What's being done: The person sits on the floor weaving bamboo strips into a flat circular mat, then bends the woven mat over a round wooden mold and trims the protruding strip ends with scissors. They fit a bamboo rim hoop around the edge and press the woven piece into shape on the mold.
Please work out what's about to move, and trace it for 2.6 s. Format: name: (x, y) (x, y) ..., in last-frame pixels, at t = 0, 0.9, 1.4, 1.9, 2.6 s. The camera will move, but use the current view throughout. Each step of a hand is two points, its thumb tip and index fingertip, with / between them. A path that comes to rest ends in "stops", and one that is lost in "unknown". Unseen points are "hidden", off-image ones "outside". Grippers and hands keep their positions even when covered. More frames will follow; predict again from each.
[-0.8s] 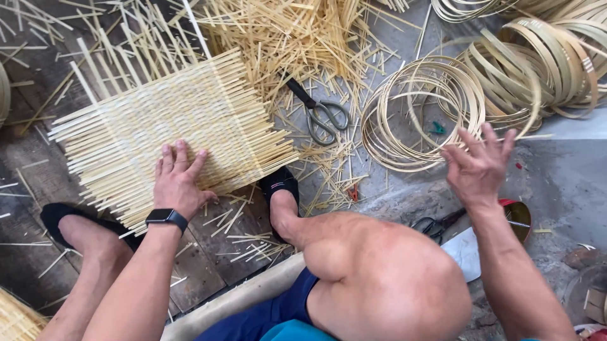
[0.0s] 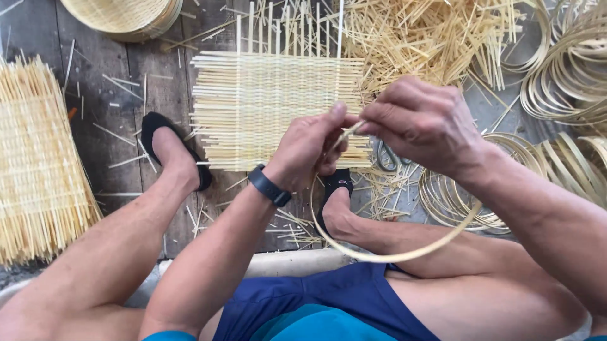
thin bamboo rim hoop: (394, 189) (364, 88) (327, 82) (305, 84) (289, 108)
left hand: (341, 97)/(360, 126) (268, 75)/(286, 88) (242, 57)/(250, 79) (223, 54)/(233, 67) (236, 113)/(230, 104)
right hand: (360, 125)/(366, 111) (454, 86)/(423, 97) (420, 70)/(390, 83) (374, 91)/(370, 83) (341, 107)/(346, 103)

